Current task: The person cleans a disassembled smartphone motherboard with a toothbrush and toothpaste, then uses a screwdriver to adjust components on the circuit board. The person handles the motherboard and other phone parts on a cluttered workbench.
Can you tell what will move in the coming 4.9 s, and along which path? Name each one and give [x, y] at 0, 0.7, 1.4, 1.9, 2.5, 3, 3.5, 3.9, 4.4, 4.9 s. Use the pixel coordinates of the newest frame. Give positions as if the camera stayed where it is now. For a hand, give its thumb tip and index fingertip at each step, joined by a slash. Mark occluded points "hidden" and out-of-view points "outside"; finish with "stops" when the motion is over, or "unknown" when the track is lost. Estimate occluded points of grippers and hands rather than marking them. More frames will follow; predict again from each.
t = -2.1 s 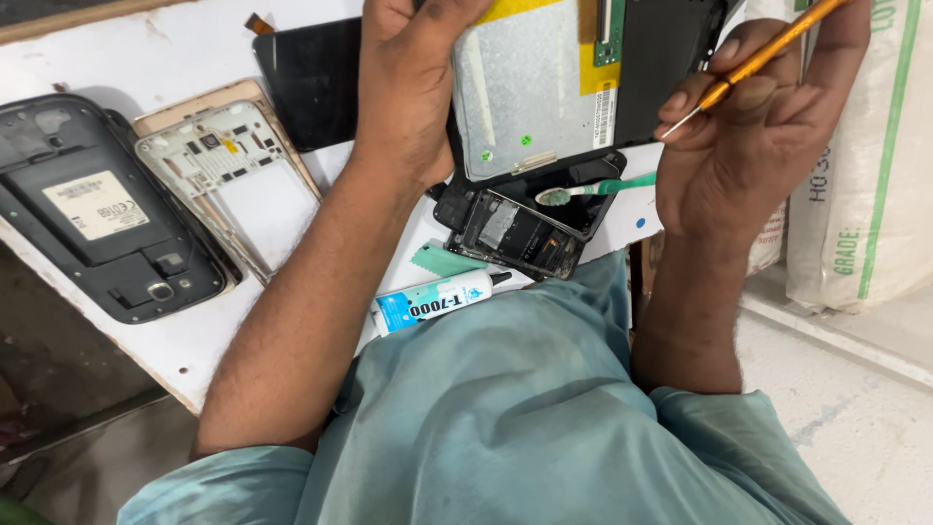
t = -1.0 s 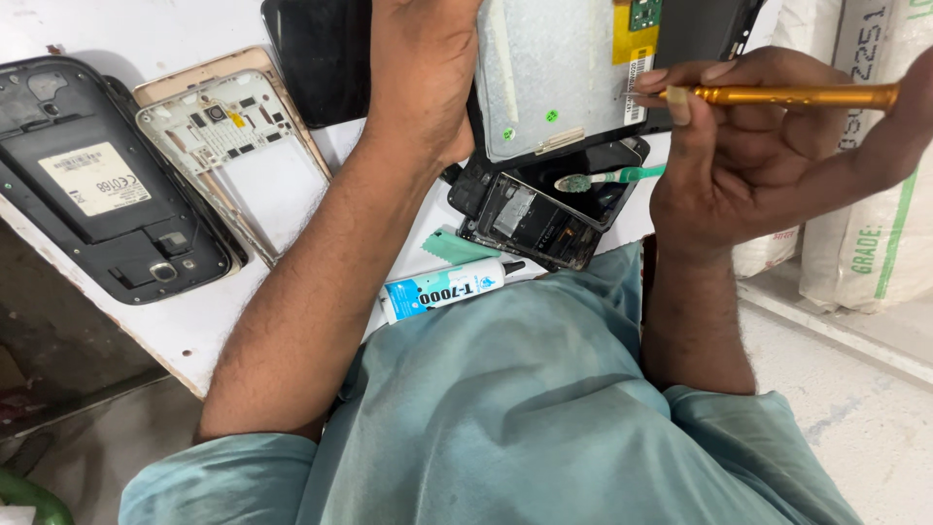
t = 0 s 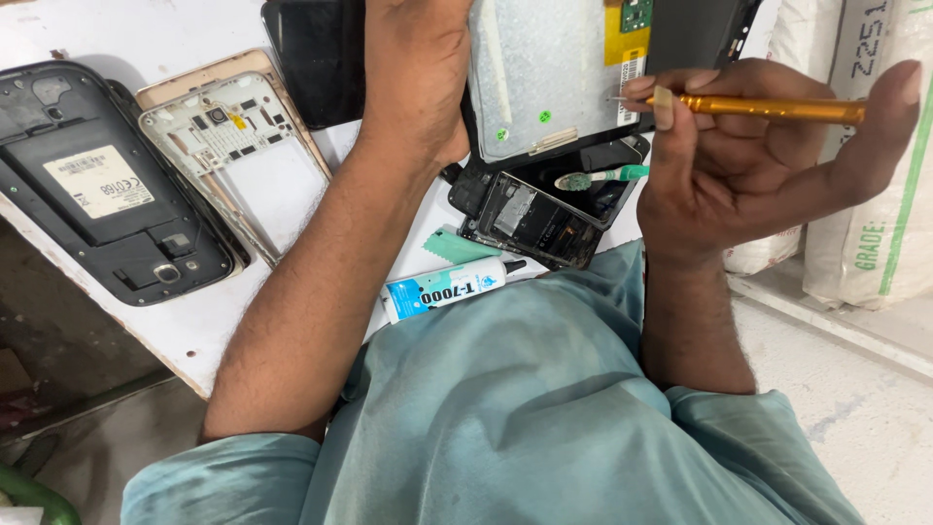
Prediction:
opened tablet with green circuit board: [557, 36] [561, 37] [559, 37] [566, 32] [568, 7] outside outside outside [566, 7] outside
orange precision screwdriver: [749, 106] [746, 109] [738, 109] [751, 99] [685, 106] [680, 113] [671, 112] [668, 98] [667, 98] [672, 89]
left hand: outside/[496, 12] outside/[493, 16] outside/[498, 2] outside outside outside outside outside outside outside
right hand: [695, 87]/[905, 113] [697, 94]/[903, 115] [688, 94]/[884, 114] [697, 89]/[894, 108] [638, 102]/[821, 98] [633, 102]/[797, 106] [621, 104]/[777, 100] [619, 98]/[783, 68] [618, 97]/[782, 65] [623, 90]/[792, 56]

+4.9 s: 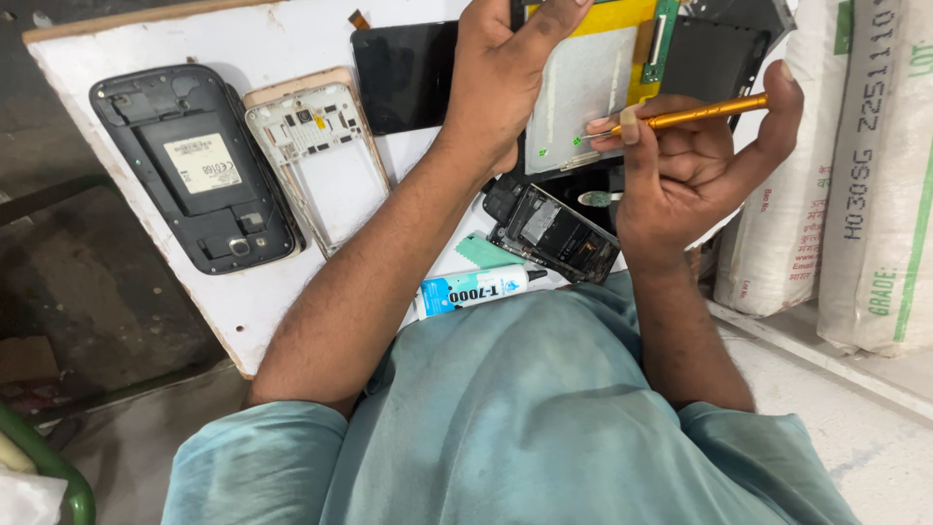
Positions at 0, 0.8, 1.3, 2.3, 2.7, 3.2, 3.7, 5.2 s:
opened tablet with green circuit board: [593, 39] [592, 30] [593, 30] [591, 27] [595, 26] [597, 18] [591, 18] [588, 8]
orange precision screwdriver: [681, 117] [680, 134] [687, 135] [690, 132] [643, 139] [642, 132] [637, 137] [626, 143]
left hand: [574, 1]/[584, 6] outside outside outside outside outside outside outside
right hand: [639, 117]/[781, 91] [638, 130]/[769, 112] [642, 130]/[767, 115] [645, 128]/[780, 110] [616, 141]/[735, 103] [608, 138]/[720, 100] [608, 140]/[717, 99] [606, 142]/[711, 93]

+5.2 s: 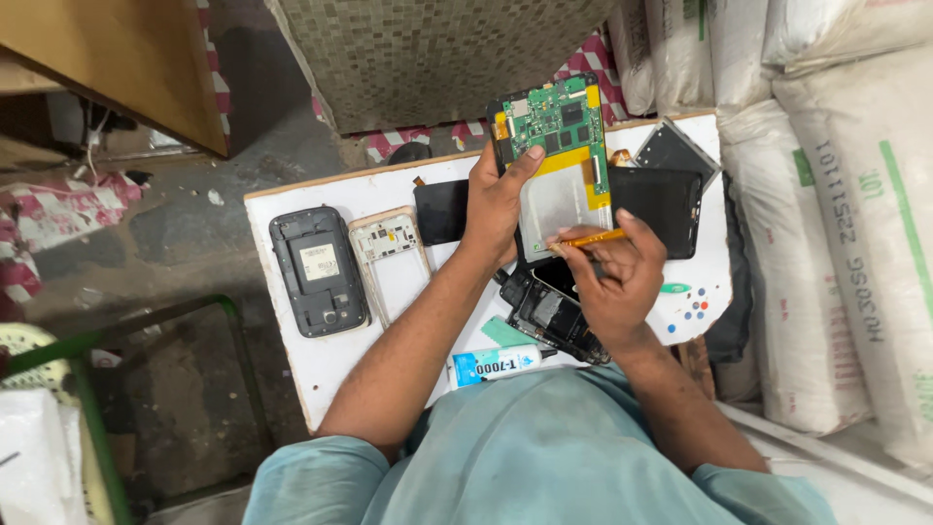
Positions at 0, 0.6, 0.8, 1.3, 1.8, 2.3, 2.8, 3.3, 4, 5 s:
orange precision screwdriver: [586, 241] [610, 224] [593, 234] [599, 228] [598, 248] [608, 237] [606, 234] [593, 235] stops
right hand: [576, 242]/[629, 206] [588, 232]/[644, 199] [583, 235]/[635, 200] [583, 226]/[640, 189] [583, 250]/[640, 225] [582, 238]/[639, 211] [582, 229]/[643, 205] [575, 231]/[634, 201] [579, 230]/[641, 197] [576, 229]/[633, 192]

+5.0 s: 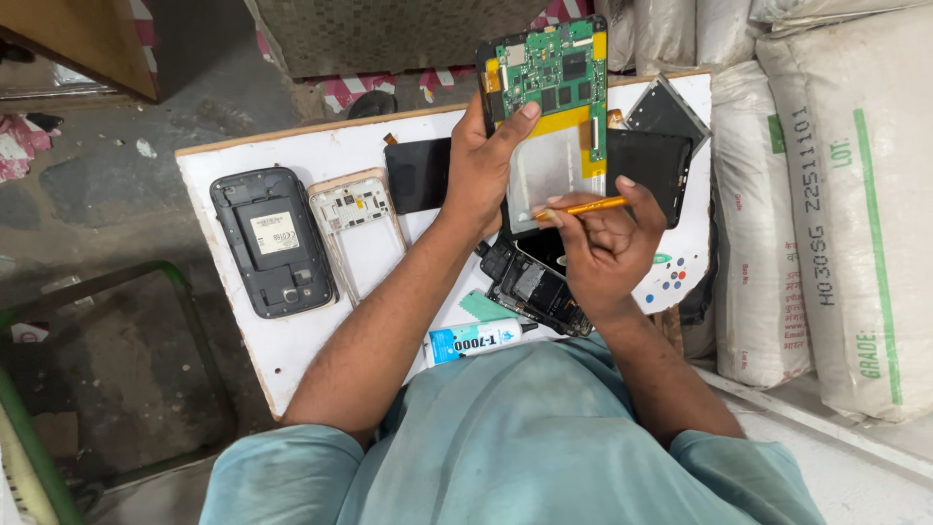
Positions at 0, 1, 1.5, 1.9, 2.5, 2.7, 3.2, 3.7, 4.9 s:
right hand: [566, 201]/[633, 163] [570, 195]/[639, 162] [568, 196]/[635, 159] [564, 190]/[630, 147] [560, 195]/[626, 152] [558, 195]/[624, 153] [550, 198]/[618, 156] [559, 187]/[629, 145] [549, 188]/[611, 141]

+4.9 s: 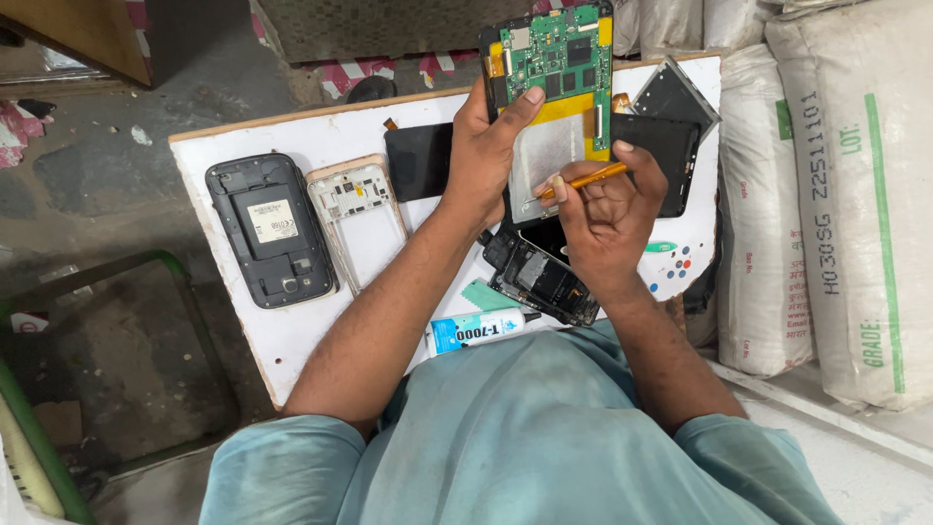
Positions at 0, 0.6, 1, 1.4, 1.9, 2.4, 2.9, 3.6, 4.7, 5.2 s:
right hand: [556, 176]/[621, 127] [554, 165]/[620, 116] [557, 171]/[625, 125] [565, 178]/[630, 135] [568, 176]/[632, 137] [565, 178]/[626, 135] [571, 183]/[631, 147] stops

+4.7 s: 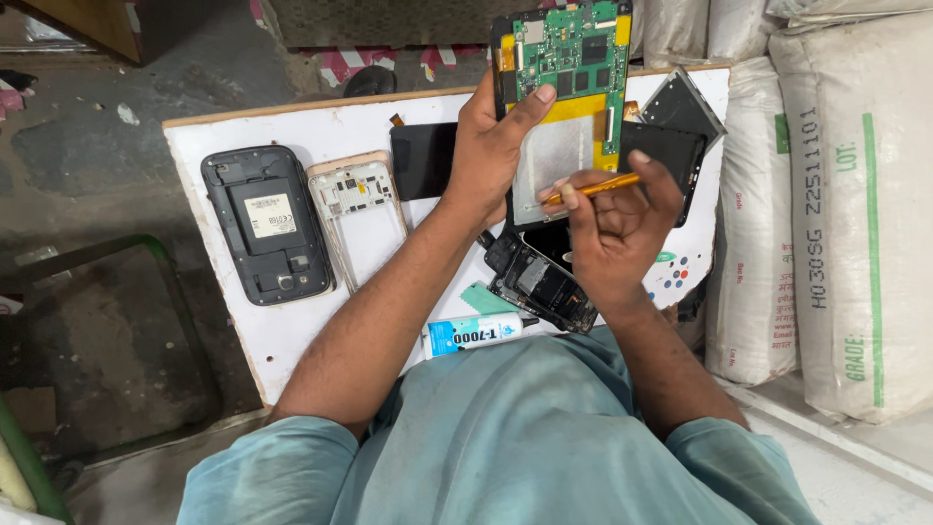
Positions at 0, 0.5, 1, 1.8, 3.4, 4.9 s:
opened tablet with green circuit board: [560, 115] [563, 113] [560, 112] [564, 118] [548, 111] [577, 168]
orange precision screwdriver: [589, 190] [598, 190] [638, 174] [783, 171] [876, 187] hidden
left hand: [550, 91]/[549, 62] [550, 91]/[549, 71] [546, 89]/[546, 63] [553, 69]/[554, 33] [500, 84]/[525, 51] [567, 121]/[582, 133]
right hand: [573, 190]/[636, 155] [577, 189]/[643, 154] [617, 180]/[698, 142] [761, 159]/[758, 133] [894, 192]/[916, 156] unknown

